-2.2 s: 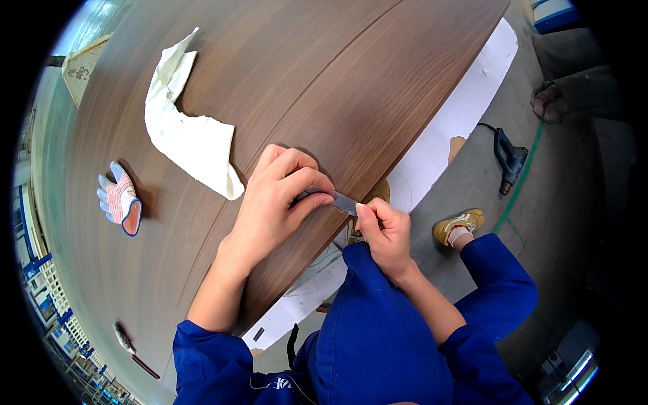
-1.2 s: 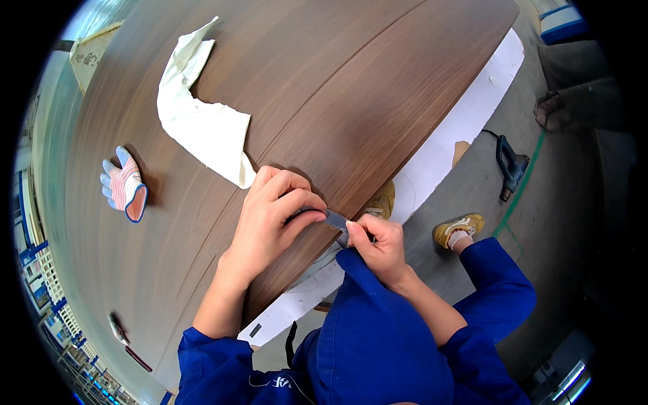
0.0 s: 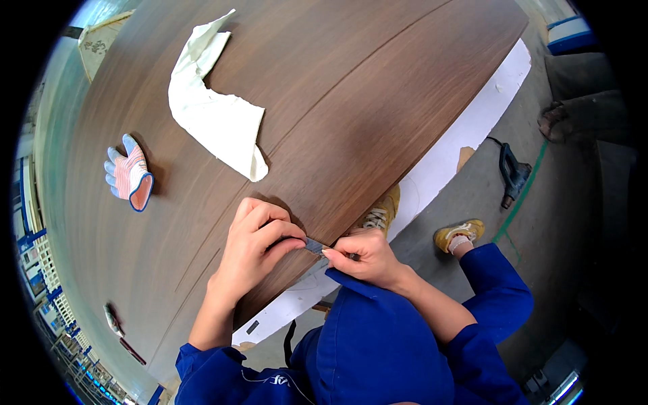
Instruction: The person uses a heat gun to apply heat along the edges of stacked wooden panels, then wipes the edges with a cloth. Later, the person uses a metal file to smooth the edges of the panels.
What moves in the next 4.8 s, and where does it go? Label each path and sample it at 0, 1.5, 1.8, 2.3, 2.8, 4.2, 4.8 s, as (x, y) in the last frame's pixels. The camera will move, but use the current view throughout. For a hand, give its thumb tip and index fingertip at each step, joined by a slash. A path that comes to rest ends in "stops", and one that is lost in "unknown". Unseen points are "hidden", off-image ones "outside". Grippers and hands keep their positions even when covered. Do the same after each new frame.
metal snap-off knife blade: (314, 246) (448, 187) (480, 202) (457, 295) (428, 307) (327, 217) (328, 213)
left hand: (300, 245)/(297, 234) (345, 280)/(341, 210) (272, 302)/(266, 266) (270, 286)/(278, 261) (282, 278)/(286, 255) (314, 216)/(317, 204) (315, 212)/(317, 200)
right hand: (326, 255)/(338, 261) (457, 210)/(435, 224) (481, 224)/(460, 230) (448, 310)/(427, 311) (427, 324)/(399, 321) (346, 226)/(341, 242) (347, 222)/(341, 239)

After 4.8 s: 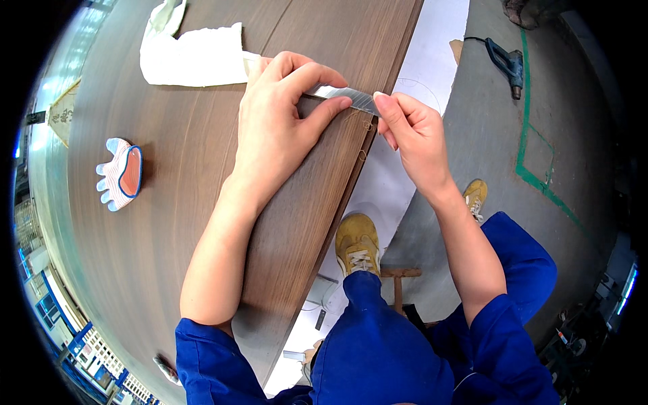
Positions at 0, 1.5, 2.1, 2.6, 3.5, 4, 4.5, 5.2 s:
metal snap-off knife blade: (351, 97) (349, 104) (348, 110) (347, 116) (342, 129) (341, 139) (339, 146) (335, 161)
left hand: (337, 102)/(332, 85) (332, 105)/(327, 91) (330, 111)/(326, 97) (329, 118)/(326, 102) unknown
right hand: (378, 97)/(381, 131) (375, 103)/(381, 137) (374, 108)/(379, 142) (372, 115)/(378, 150) (367, 131)/(373, 163) (364, 140)/(369, 169) (363, 148)/(367, 177) (357, 166)/(363, 192)

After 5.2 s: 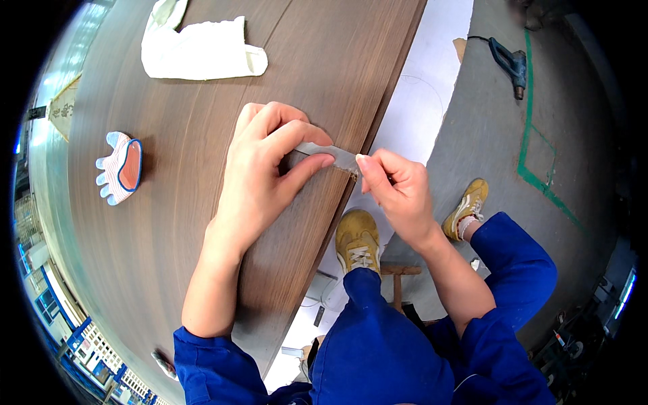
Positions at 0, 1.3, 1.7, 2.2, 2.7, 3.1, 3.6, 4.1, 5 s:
metal snap-off knife blade: (336, 156) (327, 205) (336, 141) (401, 119) (403, 113) (417, 107) (400, 136) (354, 160) (320, 204)
left hand: (319, 160)/(317, 144) (308, 206)/(305, 189) (313, 154)/(307, 103) (326, 229)/(351, 188) (335, 195)/(361, 151) (349, 165)/(379, 119) (317, 273)/(318, 229) (326, 260)/(335, 224) (297, 210)/(306, 190)
right hand: (359, 161)/(364, 188) (346, 205)/(352, 226) (374, 146)/(376, 180) (439, 142)/(418, 167) (443, 138)/(423, 165) (453, 137)/(433, 165) (439, 162)/(418, 189) (394, 176)/(384, 205) (340, 206)/(348, 223)

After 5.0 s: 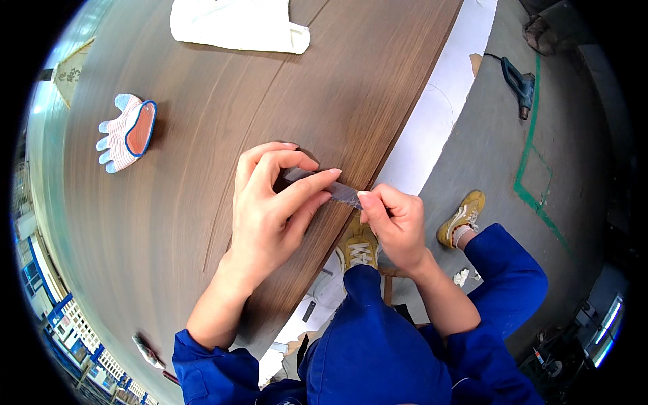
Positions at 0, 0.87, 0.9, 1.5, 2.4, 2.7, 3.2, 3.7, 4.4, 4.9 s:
metal snap-off knife blade: (339, 191) (421, 156) (420, 160) (428, 207) (429, 246) (437, 240) (455, 265) (399, 333) (475, 368) outside
left hand: (316, 195)/(331, 175) (325, 288)/(300, 236) (324, 293)/(307, 246) (292, 302)/(284, 276) (293, 354)/(279, 343) (291, 364)/(280, 352) (284, 367)/(266, 358) (253, 365)/(245, 359) (251, 362)/(243, 356) (249, 363)/(241, 361)
right hand: (358, 196)/(362, 215) (447, 181)/(429, 214) (449, 182)/(432, 214) (448, 232)/(431, 256) (448, 266)/(428, 283) (454, 264)/(434, 282) (472, 285)/(448, 303) (427, 338)/(410, 352) (474, 371)/(452, 378) outside

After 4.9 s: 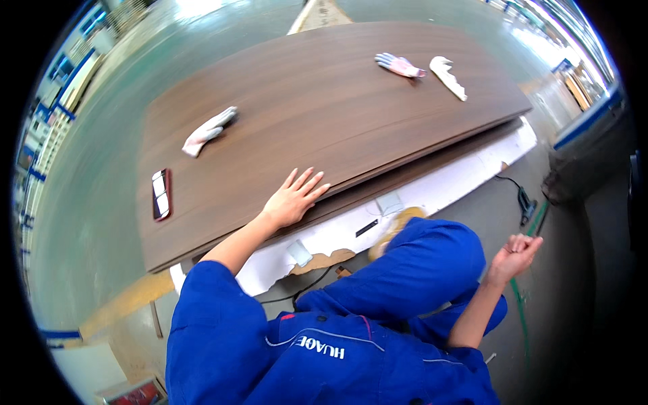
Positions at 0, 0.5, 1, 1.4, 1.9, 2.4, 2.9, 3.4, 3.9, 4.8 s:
metal snap-off knife blade: (535, 221) (484, 172) (434, 163) (423, 165) (420, 164) (416, 163) (418, 160) (410, 155) (412, 144) (417, 140)
left hand: (313, 204)/(327, 184) (354, 193)/(369, 162) (359, 186)/(379, 174) (364, 184)/(384, 168) (384, 175)/(406, 163) (344, 196)/(361, 181) (348, 193)/(366, 179) (364, 174)/(378, 162) (402, 136)/(411, 127) (402, 136)/(414, 129)
right hand: (542, 241)/(526, 249) (493, 188)/(479, 199) (444, 175)/(432, 184) (433, 175)/(424, 188) unknown

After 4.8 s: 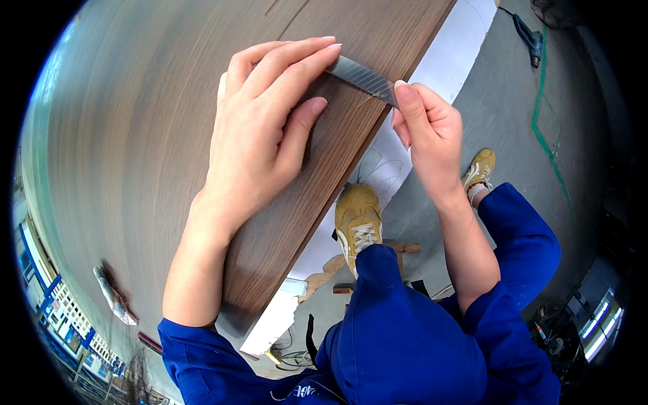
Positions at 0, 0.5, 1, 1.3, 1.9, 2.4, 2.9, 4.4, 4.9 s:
metal snap-off knife blade: (362, 79) (360, 84) (357, 90) (355, 94) (356, 88) (350, 96) (356, 89) (352, 94) (351, 99)
left hand: (309, 97)/(336, 57) (307, 93)/(335, 60) (307, 92)/(333, 68) (304, 91)/(330, 70) (299, 89)/(330, 64) (290, 86)/(324, 68) (286, 90)/(326, 65) (290, 88)/(323, 70) (290, 89)/(321, 76)

